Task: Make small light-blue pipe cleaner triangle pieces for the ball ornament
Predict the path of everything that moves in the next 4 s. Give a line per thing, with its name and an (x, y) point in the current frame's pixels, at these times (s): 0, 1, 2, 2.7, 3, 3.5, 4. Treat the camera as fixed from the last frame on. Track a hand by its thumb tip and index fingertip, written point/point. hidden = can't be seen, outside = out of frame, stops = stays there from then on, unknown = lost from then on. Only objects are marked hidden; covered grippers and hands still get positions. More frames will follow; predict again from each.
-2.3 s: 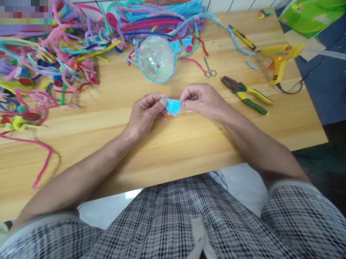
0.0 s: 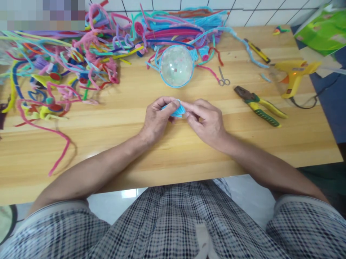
left hand: (183, 98)/(175, 107) (185, 101)/(179, 106) (185, 101)/(178, 106) (185, 100)/(178, 105) (187, 108)/(182, 112) (183, 111)/(184, 113) (192, 110)/(184, 103)
right hand: (183, 114)/(173, 106) (190, 112)/(179, 106) (189, 115)/(177, 107) (185, 112)/(185, 102) (182, 119)/(185, 99) (184, 120)/(177, 105) (187, 108)/(187, 106)

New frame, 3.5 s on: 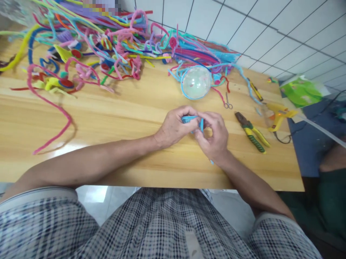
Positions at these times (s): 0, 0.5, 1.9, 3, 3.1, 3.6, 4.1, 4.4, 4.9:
light-blue pipe cleaner triangle: (191, 119) (195, 120) (202, 116) (202, 115) (202, 115) (199, 110) (196, 114) stops
left hand: (198, 120)/(197, 122) (208, 122)/(199, 114) (207, 120)/(199, 113) (204, 121)/(195, 110) (204, 122)/(195, 112) (200, 114)/(189, 107) (203, 121)/(192, 111) (205, 125)/(196, 123) (210, 122)/(193, 124)
right hand: (195, 128)/(195, 115) (200, 119)/(199, 117) (205, 115)/(206, 113) (207, 117)/(205, 111) (206, 118)/(205, 110) (200, 121)/(203, 106) (202, 119)/(199, 113) (201, 120)/(196, 116) (201, 120)/(198, 117)

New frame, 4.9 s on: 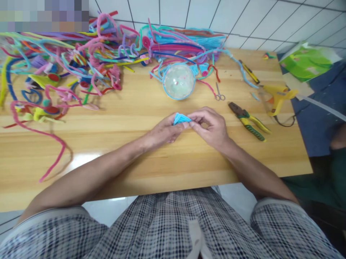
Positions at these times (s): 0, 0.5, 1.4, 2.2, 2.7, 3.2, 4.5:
light-blue pipe cleaner triangle: (181, 119) (180, 124) (178, 122) (179, 121) (179, 123) (178, 122) (188, 113)
yellow hot glue gun: (279, 95) (279, 95) (279, 95) (279, 95) (279, 95) (284, 91) (227, 124)
left hand: (195, 125)/(182, 127) (186, 106)/(182, 126) (181, 102)/(178, 123) (182, 101)/(176, 123) (184, 109)/(177, 126) (181, 101)/(181, 122) (188, 96)/(189, 115)
right hand: (189, 121)/(185, 119) (190, 122)/(183, 122) (189, 122)/(185, 119) (188, 121)/(186, 116) (263, 115)/(265, 113) (267, 91)/(269, 96) (217, 129)/(215, 123)

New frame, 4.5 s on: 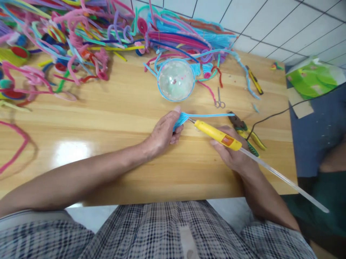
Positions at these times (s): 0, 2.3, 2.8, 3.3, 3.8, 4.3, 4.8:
light-blue pipe cleaner triangle: (182, 119) (183, 124) (182, 124) (184, 123) (184, 124) stops
yellow hot glue gun: (223, 139) (296, 111) (291, 116) stops
left hand: (184, 100)/(182, 122) (188, 106)/(181, 125) (187, 101)/(186, 126) (184, 101)/(181, 126) (183, 105)/(181, 127) (186, 102)/(182, 127) (187, 105)/(182, 131)
right hand: (211, 141)/(210, 134) (282, 106)/(280, 113) (242, 135)/(248, 126) (195, 123)/(191, 122) (195, 124)/(193, 123) (192, 127)/(190, 126) (190, 127)/(191, 126)

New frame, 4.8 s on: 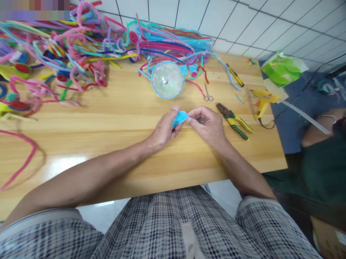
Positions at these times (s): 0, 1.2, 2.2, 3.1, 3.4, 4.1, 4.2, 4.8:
left hand: (180, 99)/(179, 123) (180, 109)/(181, 124) (187, 107)/(189, 120) (193, 100)/(191, 128) (191, 131)/(188, 127) (193, 125)/(186, 124) (193, 126)/(186, 124) (189, 125)/(183, 123)
right hand: (185, 118)/(186, 118) (187, 119)/(188, 116) (191, 120)/(191, 119) stops

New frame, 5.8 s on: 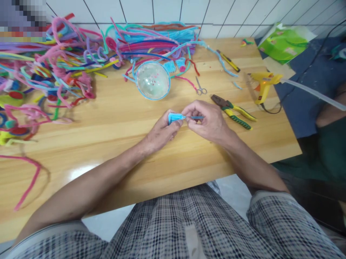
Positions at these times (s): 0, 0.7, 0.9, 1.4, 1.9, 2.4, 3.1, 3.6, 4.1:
left hand: (184, 123)/(176, 122) (182, 125)/(176, 123) (182, 125)/(176, 124) (182, 126)/(176, 125) (185, 125)/(178, 120) (181, 125)/(177, 120) (181, 127)/(177, 121) (180, 126)/(176, 121) (174, 122)/(173, 118)
right hand: (188, 119)/(183, 117) (190, 120)/(181, 119) (189, 121)/(178, 119) (189, 122)/(173, 119) (190, 122)/(174, 120) (189, 122)/(172, 119) (188, 122)/(172, 118) (185, 123)/(173, 113) (181, 121)/(176, 113)

